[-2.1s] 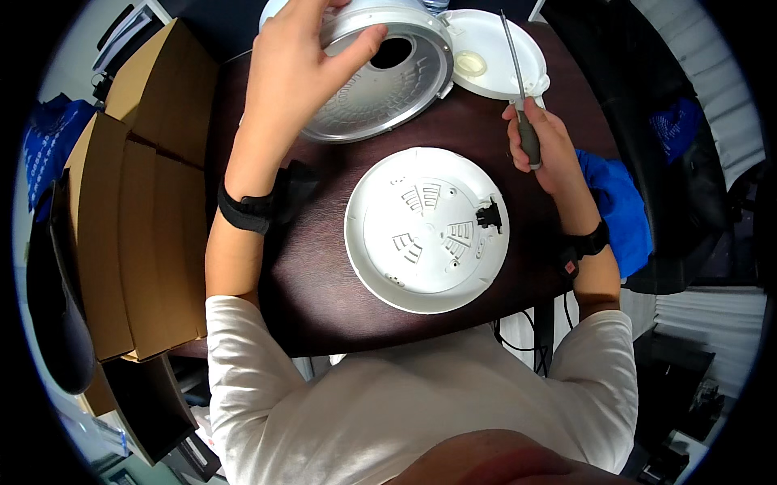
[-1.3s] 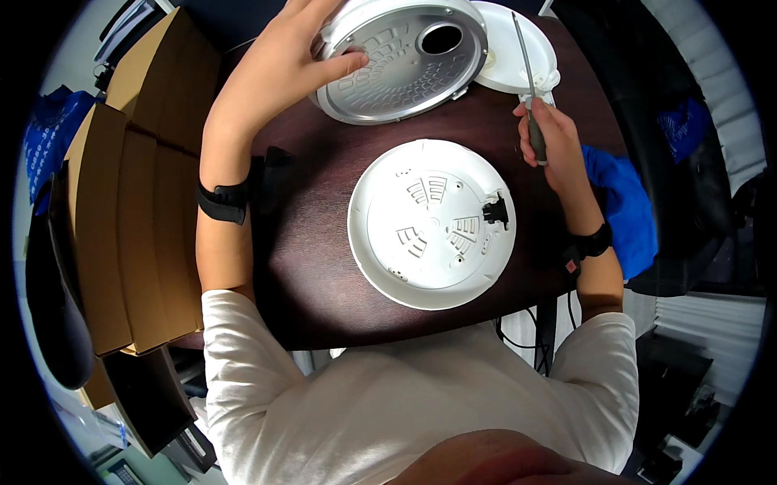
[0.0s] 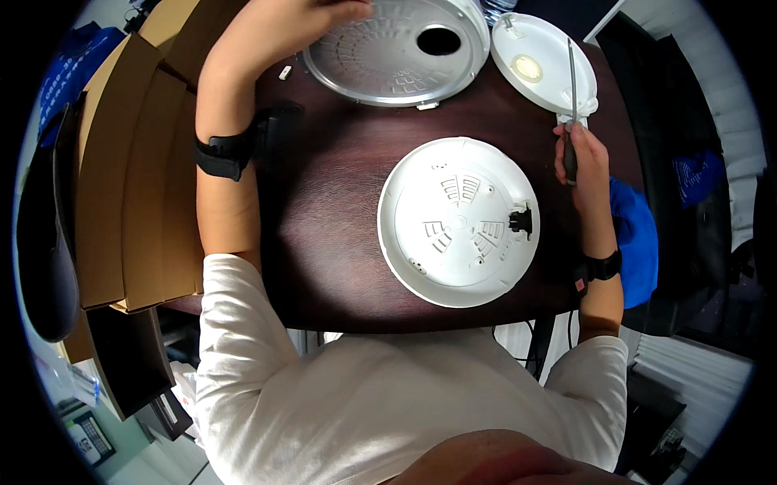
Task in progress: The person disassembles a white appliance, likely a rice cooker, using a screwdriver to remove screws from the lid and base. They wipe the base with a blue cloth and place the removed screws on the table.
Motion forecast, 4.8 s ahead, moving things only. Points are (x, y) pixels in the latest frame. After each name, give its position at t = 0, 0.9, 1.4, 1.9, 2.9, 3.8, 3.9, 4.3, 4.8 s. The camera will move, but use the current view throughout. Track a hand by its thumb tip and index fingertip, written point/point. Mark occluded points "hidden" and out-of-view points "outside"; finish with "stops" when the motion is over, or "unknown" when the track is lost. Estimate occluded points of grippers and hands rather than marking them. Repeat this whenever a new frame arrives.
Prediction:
white rice cooker with metal inner lid: (398, 42) (427, 30) (419, 30) (419, 30) (420, 29) (430, 29) stops
screwdriver with grey handle: (573, 118) (554, 80) (545, 63) (544, 63) (553, 6) (546, 19) (546, 19) (558, 34) (546, 73)
left hand: (367, 7)/outside outside outside outside outside outside outside outside outside
right hand: (574, 122)/(553, 132) (563, 118)/(574, 92) (554, 95)/(565, 74) (551, 96)/(560, 79) (542, 17)/(524, 2) (536, 41)/(516, 3) (538, 39)/(518, 3) (551, 52)/(540, 48) (554, 102)/(554, 103)

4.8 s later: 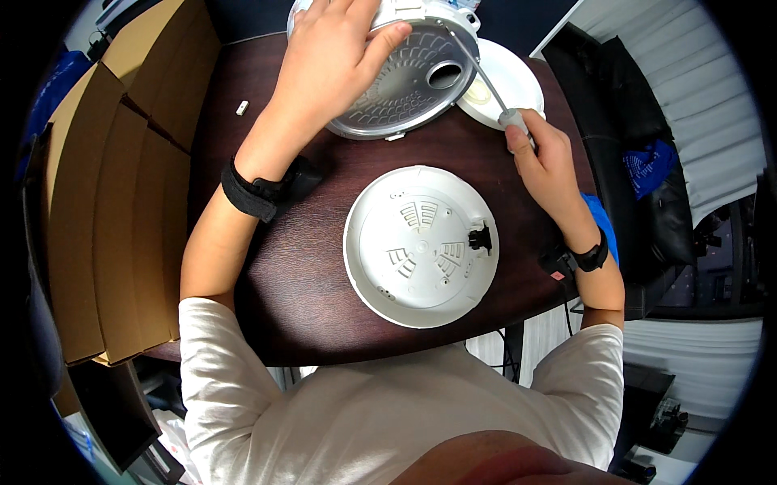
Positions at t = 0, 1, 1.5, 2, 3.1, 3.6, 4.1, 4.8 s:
screwdriver with grey handle: (498, 99) (498, 93) (516, 93) (528, 76) (508, 115) stops
right hand: (506, 126)/(506, 126) (509, 123)/(513, 120) (523, 120)/(533, 117) (539, 101)/(547, 86) (528, 110)/(497, 147) (528, 112)/(496, 148) (521, 107)/(491, 150) (530, 107)/(498, 147)

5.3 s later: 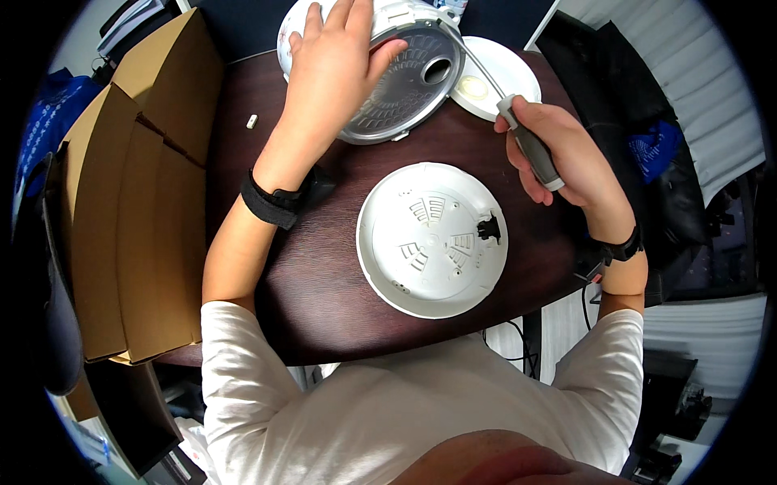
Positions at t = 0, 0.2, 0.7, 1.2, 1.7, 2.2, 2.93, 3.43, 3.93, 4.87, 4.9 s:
screwdriver with grey handle: (505, 103) (499, 105) (498, 106) (497, 107) (502, 85) (504, 95) (499, 96) (512, 82) (494, 102) (504, 81) (507, 75)
right hand: (518, 93)/(497, 132) (513, 94)/(493, 136) (515, 95)/(491, 137) (516, 95)/(489, 137) (503, 106)/(520, 100) (513, 102)/(498, 125) (502, 101)/(501, 122) (516, 100)/(516, 99) (506, 101)/(489, 132) (510, 105)/(527, 96) (517, 100)/(536, 87)

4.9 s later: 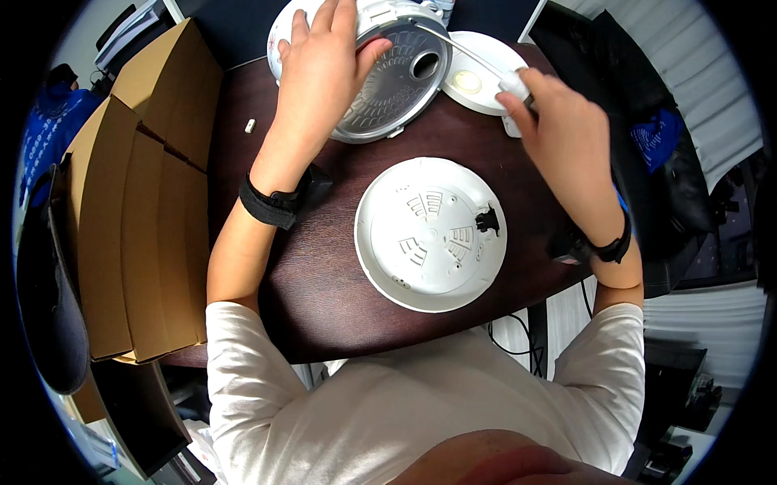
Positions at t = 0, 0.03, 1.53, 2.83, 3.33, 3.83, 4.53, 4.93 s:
screwdriver with grey handle: (495, 73) (498, 67) (427, 18) (477, 10) (469, 34) (481, 42) (482, 26) (483, 20)
left hand: (388, 43)/outside (388, 44)/outside (390, 43)/outside (384, 35)/outside (385, 36)/outside (370, 36)/(335, 12) (344, 58)/(333, 2) (340, 52)/(311, 29)
right hand: (503, 96)/(520, 86) (509, 91)/(528, 77) (411, 33)/(426, 17) (445, 20)/(436, 11) (435, 49)/(440, 34) (446, 55)/(446, 43) (448, 39)/(445, 22) (448, 35)/(446, 12)

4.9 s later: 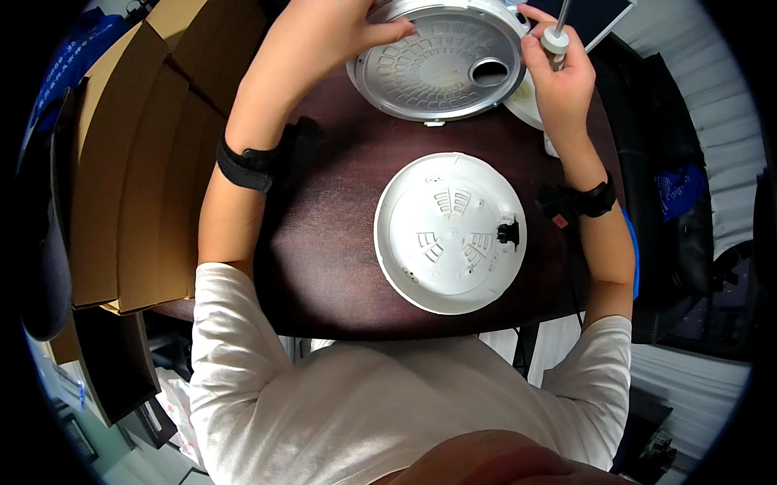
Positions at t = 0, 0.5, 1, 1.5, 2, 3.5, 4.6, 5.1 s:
screwdriver with grey handle: (557, 34) (461, 62) (393, 46) (402, 40) stops
left hand: (406, 25)/outside (420, 36)/outside (414, 33)/outside (403, 35)/outside stops
right hand: (518, 39)/(521, 15) (447, 71)/(458, 48) (406, 61)/(414, 41) (409, 55)/(422, 48) (406, 54)/(411, 56) (408, 49)/(412, 54) (408, 49)/(410, 55) (413, 46)/(414, 54)

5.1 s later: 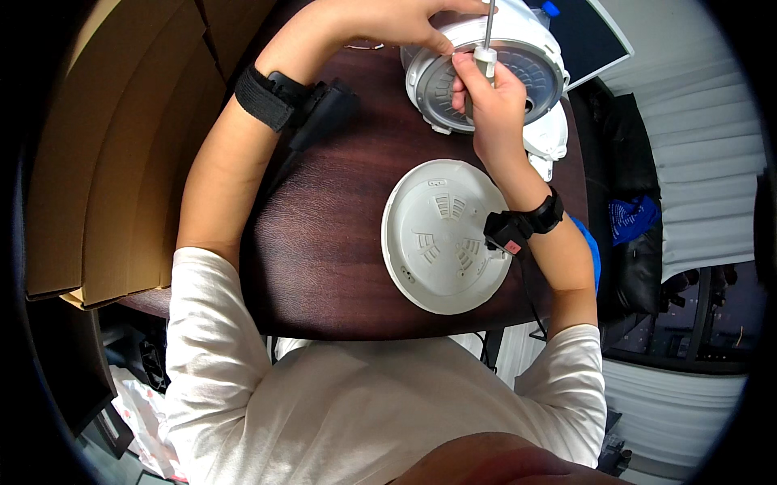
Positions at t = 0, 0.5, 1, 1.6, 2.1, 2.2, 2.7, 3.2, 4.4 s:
screwdriver with grey handle: (486, 52) (483, 53) (499, 87) (523, 202) (522, 192) (522, 192) (522, 192) hidden hidden
right hand: (458, 55)/(451, 61) (456, 57)/(450, 60) (476, 113)/(480, 114) (526, 221)/(535, 214) (468, 88)/(477, 71) (456, 69)/(464, 52) (454, 66)/(462, 57) (451, 61)/(465, 63) (448, 83)/(456, 92)

